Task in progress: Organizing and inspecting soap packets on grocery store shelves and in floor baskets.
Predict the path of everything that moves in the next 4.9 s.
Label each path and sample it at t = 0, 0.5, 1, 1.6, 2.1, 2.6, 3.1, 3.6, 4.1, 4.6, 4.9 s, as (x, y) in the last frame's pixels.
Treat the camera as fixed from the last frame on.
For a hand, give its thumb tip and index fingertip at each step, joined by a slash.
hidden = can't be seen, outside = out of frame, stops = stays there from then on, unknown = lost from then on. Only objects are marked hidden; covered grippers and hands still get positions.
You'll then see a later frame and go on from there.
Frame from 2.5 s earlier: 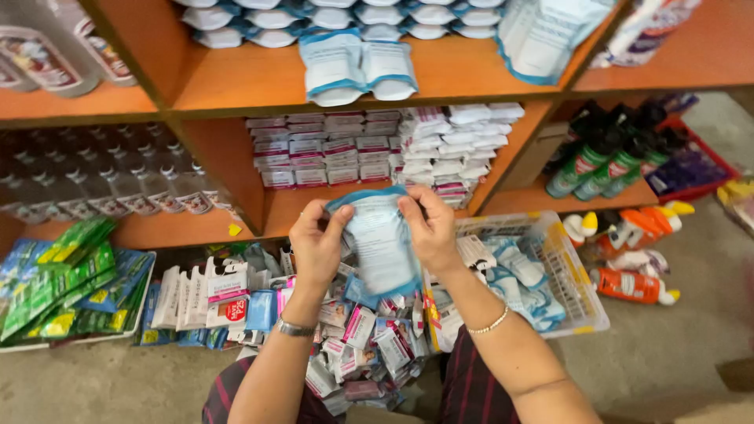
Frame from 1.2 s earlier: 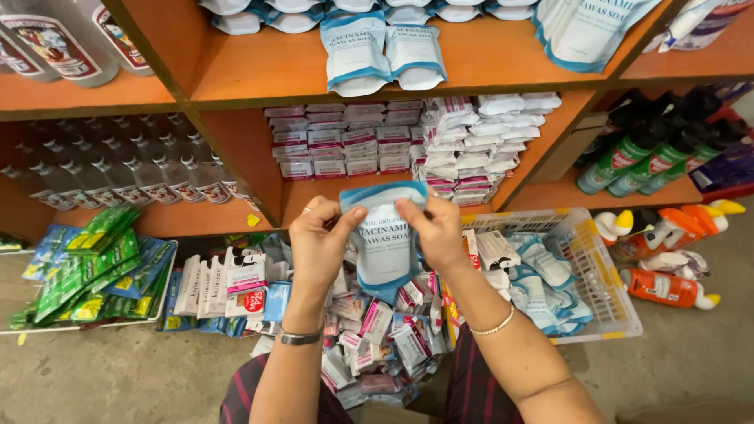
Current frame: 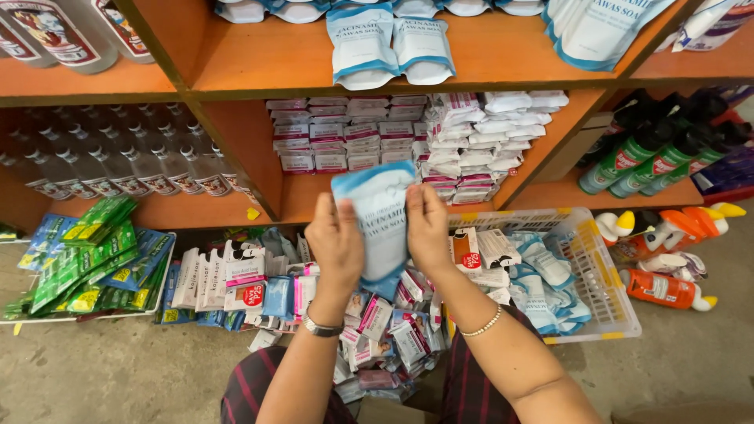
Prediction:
blue and white soap pouch: (378, 226) (376, 227) (355, 214) (373, 216) (382, 202) (377, 194) (385, 180) (364, 189) (361, 177) (374, 203) (371, 231)
left hand: (336, 196)/(344, 212) (344, 195)/(356, 198) (322, 191)/(335, 207) (336, 191)/(353, 205) (350, 193)/(352, 214) (346, 193)/(362, 208) (357, 194)/(348, 214) (364, 216)/(364, 189) (357, 218)/(374, 194) (375, 232)/(370, 191) (355, 198)/(349, 189)
right hand: (412, 189)/(407, 206) (411, 190)/(404, 200) (387, 207)/(381, 205) (409, 199)/(405, 205) (418, 191)/(415, 196) (413, 189)/(403, 203) (419, 182)/(409, 190) (371, 230)/(369, 186) (388, 215)/(378, 189) (414, 202)/(388, 185) (393, 199)/(391, 197)

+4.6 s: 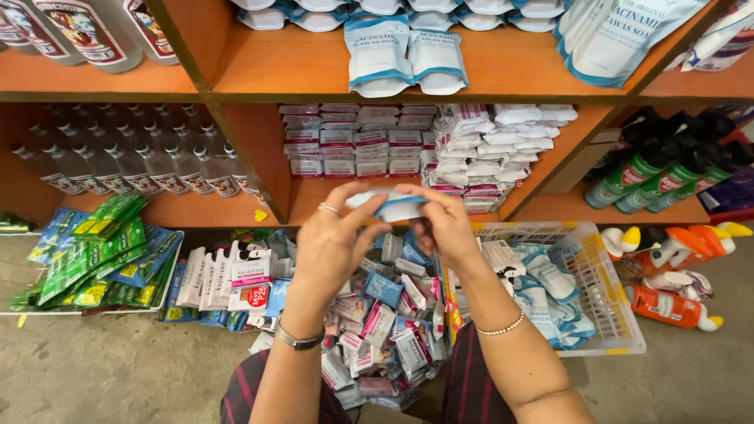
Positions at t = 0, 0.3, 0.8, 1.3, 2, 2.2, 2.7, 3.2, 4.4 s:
blue and white soap pouch: (386, 207) (382, 234) (389, 249) (377, 233) (390, 215) (387, 211) (384, 213) (384, 213) (396, 238)
left hand: (387, 235)/(384, 195) (368, 202)/(362, 192) (353, 195)/(355, 213) (345, 194)/(340, 208) (362, 198)/(357, 214) (358, 195)/(351, 211) (350, 193)/(358, 215) (370, 240)/(394, 219) (367, 197)/(364, 210)
right hand: (424, 208)/(400, 190) (406, 204)/(403, 202) (416, 197)/(411, 217) (409, 199)/(404, 209) (419, 192)/(418, 206) (412, 199)/(403, 208) (414, 194)/(391, 200) (406, 196)/(403, 217) (418, 193)/(410, 202)

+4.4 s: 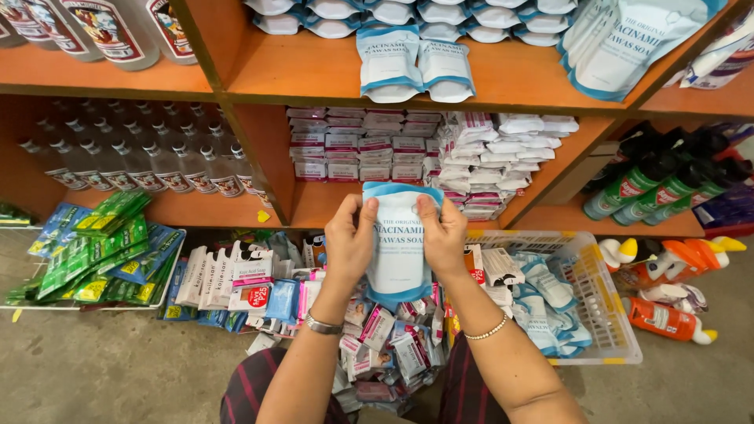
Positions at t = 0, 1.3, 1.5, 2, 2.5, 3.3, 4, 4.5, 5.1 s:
blue and white soap pouch: (399, 241) (367, 240) (386, 223) (347, 195) (353, 180) (325, 75) (334, 71) hidden hidden
left hand: (373, 200)/(369, 213) (330, 189)/(334, 216) (352, 199)/(355, 218) (315, 189)/(328, 208) (318, 180)/(323, 198) (300, 92)/(300, 89) (303, 84)/(293, 76) (362, 161)/(370, 156) (520, 314)/(519, 309)
right hand: (423, 198)/(414, 207) (396, 213)/(392, 226) (420, 199)/(409, 212) (385, 223)/(377, 219) (395, 218)/(391, 215) (364, 88)/(361, 89) (359, 96)/(356, 87) (462, 148)/(454, 161) (529, 330)/(525, 330)

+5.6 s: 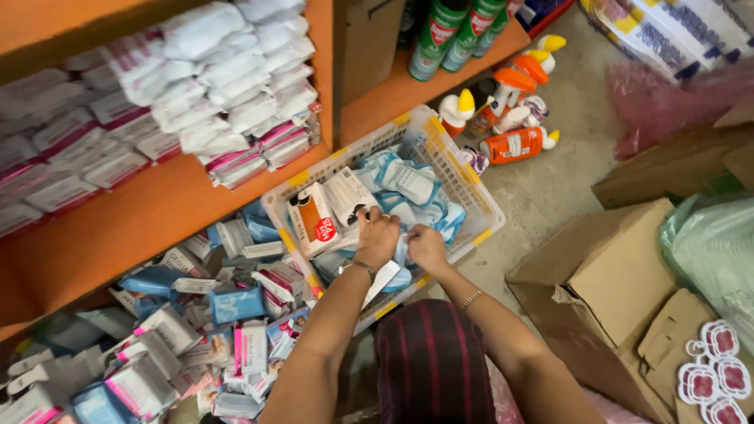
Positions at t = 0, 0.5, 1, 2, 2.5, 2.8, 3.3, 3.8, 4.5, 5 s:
blue and white soap pouch: (401, 249) (288, 258) (12, 308) (36, 365) (46, 362) (50, 360) (45, 361) (34, 381) (54, 381) (54, 387)
left hand: (391, 227)/(392, 222) (252, 238)/(301, 252) outside outside outside outside outside outside outside outside
right hand: (412, 239)/(407, 238) (322, 237)/(311, 236) (57, 269)/(53, 259) (27, 298)/(16, 288) (41, 300)/(31, 297) (41, 282)/(32, 290) (48, 294)/(43, 292) (16, 326)/(18, 319) (41, 300)/(65, 309) outside/(43, 321)

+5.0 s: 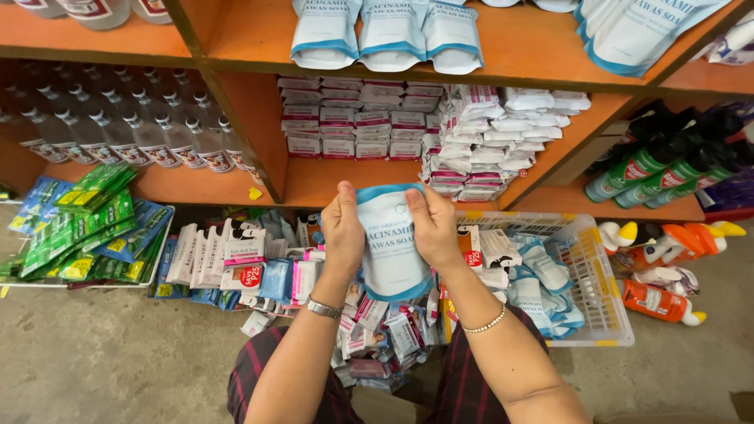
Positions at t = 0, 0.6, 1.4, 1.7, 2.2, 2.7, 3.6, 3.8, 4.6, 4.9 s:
blue and white soap pouch: (391, 241) (395, 227) (389, 213) (376, 206) (373, 190) (384, 180) (374, 176) (376, 170) (380, 165) (391, 205)
left hand: (345, 186)/(356, 215) (361, 193)/(363, 210) (356, 196)/(366, 208) (344, 186)/(350, 207) (343, 184)/(350, 201) (355, 193)/(360, 213) (379, 213)/(377, 181) (369, 214)/(376, 179) (375, 212)/(379, 174) (397, 222)/(383, 190)
right hand: (410, 192)/(405, 207) (422, 184)/(417, 202) (414, 186)/(418, 207) (407, 193)/(401, 208) (408, 193)/(400, 207) (417, 185)/(410, 204) (393, 212)/(393, 190) (399, 206)/(393, 188) (420, 195)/(407, 177) (416, 191)/(404, 193)

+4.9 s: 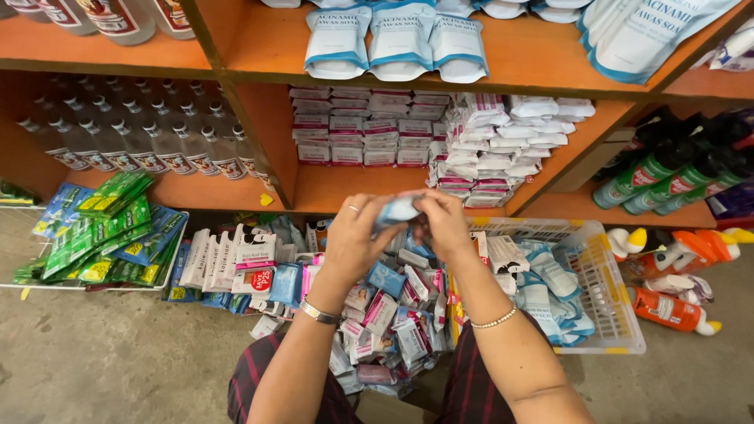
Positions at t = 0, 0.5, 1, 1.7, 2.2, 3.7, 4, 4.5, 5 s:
blue and white soap pouch: (398, 211) (391, 247) (395, 232) (390, 208) (381, 213) (393, 193) (386, 206) (391, 244) (400, 232)
left hand: (404, 227)/(391, 196) (366, 195)/(367, 215) (367, 198)/(364, 217) (363, 196)/(357, 215) (343, 185)/(345, 198) (363, 206)/(364, 221) (361, 233)/(359, 192) (379, 215)/(375, 220) (391, 211)/(380, 218)
right hand: (423, 197)/(412, 200) (408, 194)/(405, 211) (428, 185)/(417, 203) (420, 189)/(417, 201) (407, 202)/(414, 220) (422, 204)/(409, 216) (414, 194)/(403, 213) (403, 208)/(397, 209) (436, 182)/(419, 204)

